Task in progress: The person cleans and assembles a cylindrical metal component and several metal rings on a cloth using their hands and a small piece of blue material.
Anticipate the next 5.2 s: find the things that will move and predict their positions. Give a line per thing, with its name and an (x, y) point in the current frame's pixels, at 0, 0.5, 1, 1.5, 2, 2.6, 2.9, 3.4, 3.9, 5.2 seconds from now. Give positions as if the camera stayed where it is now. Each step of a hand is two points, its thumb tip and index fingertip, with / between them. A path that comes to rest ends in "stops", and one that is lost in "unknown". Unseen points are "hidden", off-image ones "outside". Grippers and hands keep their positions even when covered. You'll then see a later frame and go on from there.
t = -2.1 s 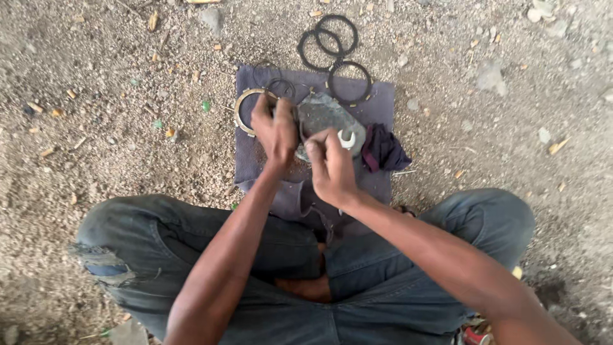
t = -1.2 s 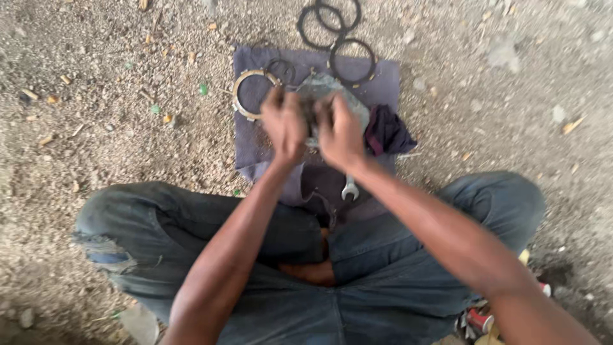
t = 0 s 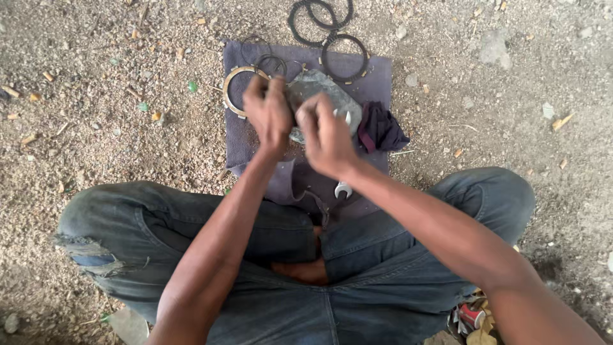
cylindrical metal piston: (284, 107) (288, 108) (291, 112) (297, 113) (301, 114) (291, 116) (288, 113) (287, 113) (289, 112) (302, 112)
blue-backed brown sandpaper piece: (295, 115) (298, 118) (303, 119) (306, 118) (310, 117) (300, 125) (295, 130) (294, 128) (296, 124) (310, 113)
left hand: (277, 84)/(279, 94) (278, 84)/(277, 95) (283, 90)/(286, 96) (286, 95)/(294, 101) (292, 98)/(300, 106) (282, 90)/(294, 97) (279, 91)/(287, 100) (276, 90)/(285, 97) (277, 86)/(285, 91) (290, 92)/(295, 100)
right hand: (306, 111)/(309, 112) (310, 113)/(315, 113) (316, 113)/(319, 115) (306, 116)/(311, 113) (310, 116)/(313, 110) (311, 120)/(314, 118) (309, 127)/(311, 123) (308, 123)/(311, 122) (307, 122)/(311, 122) (314, 108)/(316, 108)

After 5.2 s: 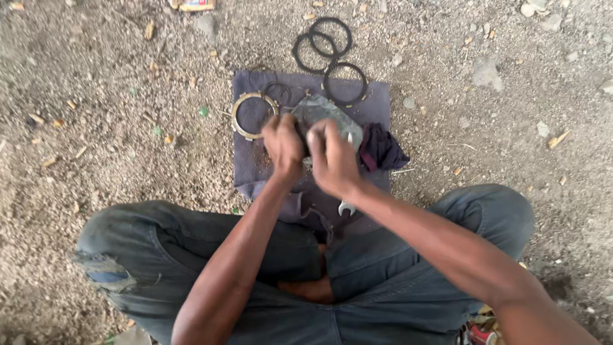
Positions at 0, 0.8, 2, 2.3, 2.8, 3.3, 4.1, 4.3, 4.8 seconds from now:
left hand: (287, 117)/(292, 125) (275, 115)/(288, 119) (291, 116)/(290, 117) (281, 108)/(280, 120) (280, 110)/(279, 122) (296, 116)/(292, 121) (289, 112)/(286, 116) (294, 116)/(292, 124) (293, 118)/(295, 125)

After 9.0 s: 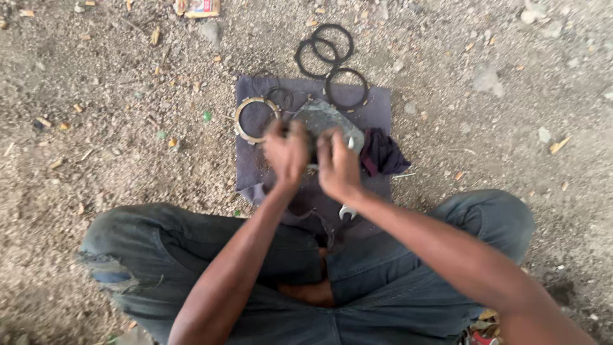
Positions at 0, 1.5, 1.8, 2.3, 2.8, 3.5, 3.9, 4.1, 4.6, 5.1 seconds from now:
cylindrical metal piston: (307, 146) (305, 144) (304, 148) (295, 143) (297, 144) (304, 156) (291, 145) (284, 142) (295, 137) (289, 137)
blue-backed brown sandpaper piece: (319, 144) (311, 142) (313, 119) (321, 126) (319, 125) (319, 125) (319, 125) (319, 125) (326, 124) (322, 120)
dark purple rag: (384, 152) (384, 152) (384, 152) (384, 152) (366, 155) (297, 156) (297, 164) (353, 169) (367, 175) (367, 175)
left hand: (295, 121)/(291, 124) (292, 120)/(292, 136) (287, 113)/(304, 122) (277, 108)/(296, 120) (280, 114)/(300, 124) (294, 120)/(317, 128) (273, 113)/(300, 125) (266, 105)/(291, 122) (281, 114)/(297, 118) (282, 118)/(294, 116)
right hand: (318, 143)/(321, 141) (313, 138)/(315, 136) (327, 110)/(328, 112) (344, 117)/(354, 109) (370, 144)/(370, 126) (322, 148)/(311, 144) (324, 170)/(313, 173) (365, 157)/(356, 150) (327, 130)/(345, 104) (324, 123)/(318, 108)

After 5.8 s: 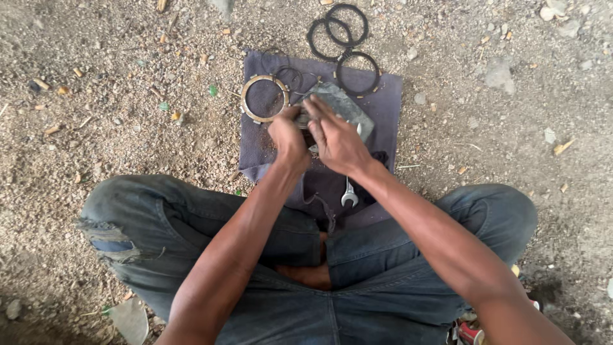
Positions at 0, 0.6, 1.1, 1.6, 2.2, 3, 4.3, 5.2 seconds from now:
cylindrical metal piston: (303, 123) (299, 120) (302, 121) (308, 118) (303, 117) (303, 113) (318, 114) (322, 119)
blue-backed brown sandpaper piece: (312, 109) (312, 111) (316, 109) (322, 108) (316, 110) (321, 107) (354, 118) (345, 124)
left hand: (288, 110)/(301, 104) (288, 104)/(303, 99) (290, 106)/(304, 101) (295, 104)/(306, 99) (294, 102)/(303, 98) (291, 99)/(301, 94) (335, 123)/(308, 94) (332, 141)/(319, 99)
right hand: (309, 131)/(305, 105) (313, 134)/(305, 108) (319, 124)/(312, 99) (324, 114)/(316, 93) (321, 129)/(311, 108) (322, 126)/(315, 99) (349, 107)/(345, 100) (334, 114)/(336, 109)

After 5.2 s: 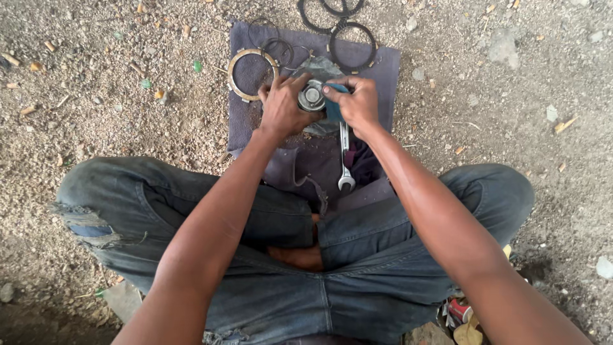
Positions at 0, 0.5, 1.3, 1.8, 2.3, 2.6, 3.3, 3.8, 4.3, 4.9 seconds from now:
left hand: (322, 120)/(308, 75) (323, 121)/(309, 78) (325, 116)/(315, 74) (322, 115)/(316, 76) (323, 114)/(316, 75) (324, 115)/(317, 77) (322, 117)/(318, 79) (321, 117)/(318, 79) (321, 117)/(319, 80) (312, 122)/(324, 82)

